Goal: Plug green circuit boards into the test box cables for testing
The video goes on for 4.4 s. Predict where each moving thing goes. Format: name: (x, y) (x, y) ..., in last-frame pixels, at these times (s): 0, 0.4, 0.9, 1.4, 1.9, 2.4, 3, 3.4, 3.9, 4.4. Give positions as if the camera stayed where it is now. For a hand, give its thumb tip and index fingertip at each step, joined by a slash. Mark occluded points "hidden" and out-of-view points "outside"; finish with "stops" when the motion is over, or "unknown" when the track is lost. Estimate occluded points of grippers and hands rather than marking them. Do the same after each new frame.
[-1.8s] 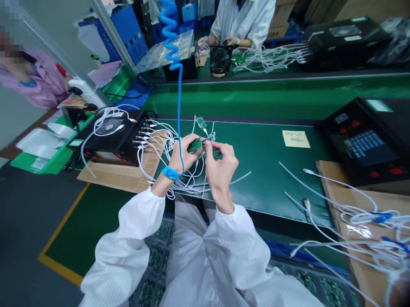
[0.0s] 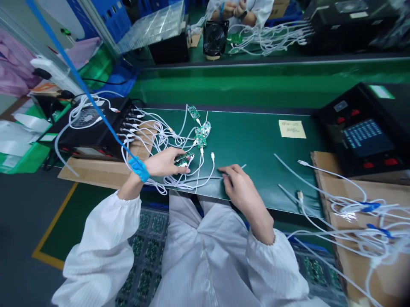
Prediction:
green circuit board: (184, 160) (189, 168) (186, 166) (181, 164) (185, 157) (194, 158) (192, 154) (185, 156) (198, 141) (201, 141)
green circuit board: (181, 162) (187, 170) (185, 168) (178, 164) (183, 158) (192, 160) (189, 156) (184, 146) (175, 129) (177, 131)
thin grey tube: (231, 172) (231, 172) (231, 172) (231, 172) (236, 174) (222, 164) (241, 163) (234, 164) (222, 165) (220, 165)
white USB cable: (208, 179) (208, 179) (208, 179) (208, 179) (208, 179) (208, 179) (215, 175) (214, 175) (209, 174) (208, 174)
left hand: (191, 170)/(188, 165) (196, 179)/(192, 173) (197, 179)/(190, 173) (189, 175)/(187, 170) (197, 172)/(192, 165) (202, 169)/(197, 158) (201, 162)/(192, 150) (201, 150)/(194, 148) (198, 125)/(192, 128) (203, 129)/(195, 131)
right hand: (225, 175)/(216, 171) (221, 175)/(215, 169) (214, 169)/(215, 159) (210, 167)/(213, 160) (226, 171)/(237, 173) (218, 169)/(216, 165) (215, 161)/(218, 156) (212, 160)/(208, 162) (206, 164)/(204, 172) (206, 164)/(202, 171)

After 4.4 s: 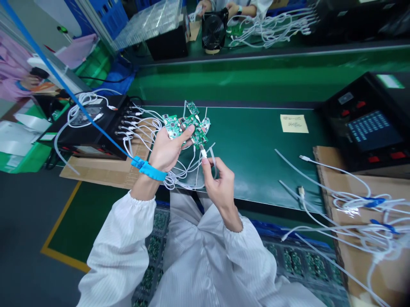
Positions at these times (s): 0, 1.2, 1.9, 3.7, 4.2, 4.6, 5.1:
green circuit board: (199, 137) (222, 126) (217, 134) (230, 126) (229, 131) (227, 132) (221, 139)
green circuit board: (174, 127) (197, 115) (197, 124) hidden (200, 126) (197, 127) (195, 131)
thin grey tube: (214, 159) (254, 147) (243, 151) hidden hidden hidden hidden
white USB cable: (206, 171) (227, 164) (221, 170) (221, 172) (221, 176) (220, 177) (218, 179)
left hand: (201, 125)/(193, 127) (224, 115)/(210, 119) (220, 124)/(213, 129) unknown
right hand: (204, 160)/(201, 168) (228, 143)/(221, 147) (221, 147)/(217, 149) (226, 141)/(228, 127) (227, 144)/(227, 132) (227, 146)/(226, 136) (219, 148)/(221, 144)

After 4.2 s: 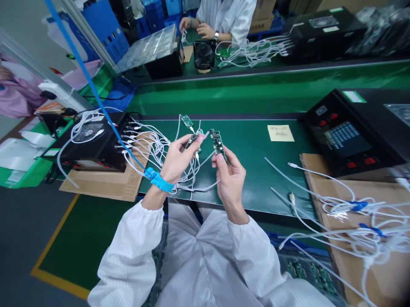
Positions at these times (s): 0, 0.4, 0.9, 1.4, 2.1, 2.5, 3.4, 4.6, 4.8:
green circuit board: (218, 144) (216, 145) (210, 151) (214, 141) (218, 147) (214, 145) (236, 157) (225, 155) (225, 155)
green circuit board: (192, 141) (188, 141) (187, 144) (192, 145) (195, 142) (196, 139) (184, 154) (183, 161) (181, 161)
thin grey tube: hidden hidden hidden hidden hidden hidden (222, 151) (212, 155) (212, 155)
white USB cable: (213, 185) (213, 186) (211, 188) (213, 187) (216, 189) (208, 194) (214, 190) (216, 183) (216, 183)
left hand: (204, 137)/(205, 141) (203, 137)/(198, 151) (204, 138)/(202, 145) (209, 136)/(206, 137) (215, 136)/(209, 147) (216, 137)/(208, 144) (198, 157)/(187, 162) (194, 170)/(188, 166) unknown
right hand: (217, 156)/(217, 145) (217, 157)/(216, 148) (209, 160)/(211, 155) (214, 153)/(211, 136) (222, 152)/(216, 138) (222, 155)/(215, 139) (231, 157)/(244, 147) (179, 226)/(179, 244) (187, 224)/(195, 243)

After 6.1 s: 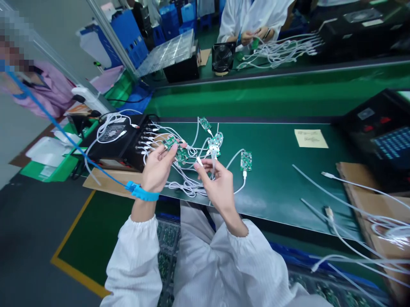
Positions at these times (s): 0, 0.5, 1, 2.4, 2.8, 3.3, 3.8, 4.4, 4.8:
green circuit board: (175, 148) (183, 146) (185, 147) (199, 151) (196, 148) (184, 149) (198, 154) (204, 155) (210, 157)
white USB cable: (201, 166) (200, 165) (199, 168) (209, 169) (208, 169) hidden hidden hidden hidden
left hand: (179, 143)/(180, 140) (184, 142)/(180, 142) (189, 145)/(181, 145) (199, 147)/(189, 145) (194, 144)/(185, 144) (192, 147)/(185, 147) (200, 156)/(201, 146) (205, 160)/(209, 151) (208, 160)/(215, 153)
right hand: (196, 164)/(197, 163) (198, 164)/(190, 162) (196, 166)/(191, 173) (199, 157)/(196, 167) (190, 176)/(196, 166) (212, 172)/(203, 165) (206, 166)/(200, 158) (210, 165)/(207, 160) (215, 163)/(210, 158)

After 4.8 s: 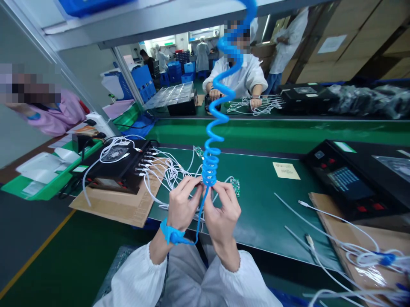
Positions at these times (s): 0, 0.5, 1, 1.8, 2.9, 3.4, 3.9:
green circuit board: (204, 182) (205, 177) (200, 179) hidden (212, 186) stops
left hand: (203, 184)/(209, 179) (205, 181)/(209, 178) (207, 181)/(207, 176) (147, 181)/(123, 173) (147, 186)/(124, 179) (163, 193)/(163, 190) (162, 185)/(164, 184)
right hand: (209, 187)/(205, 182) (211, 183)/(208, 180) (208, 181)/(205, 179) (219, 179)/(225, 170) unknown

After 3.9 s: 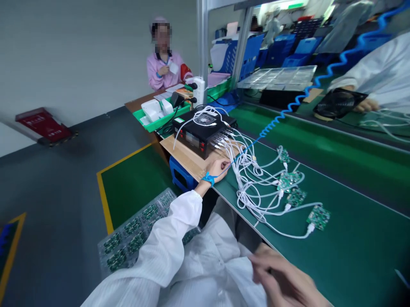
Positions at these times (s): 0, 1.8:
right hand: (244, 250)/(241, 250) (152, 218)/(151, 217)

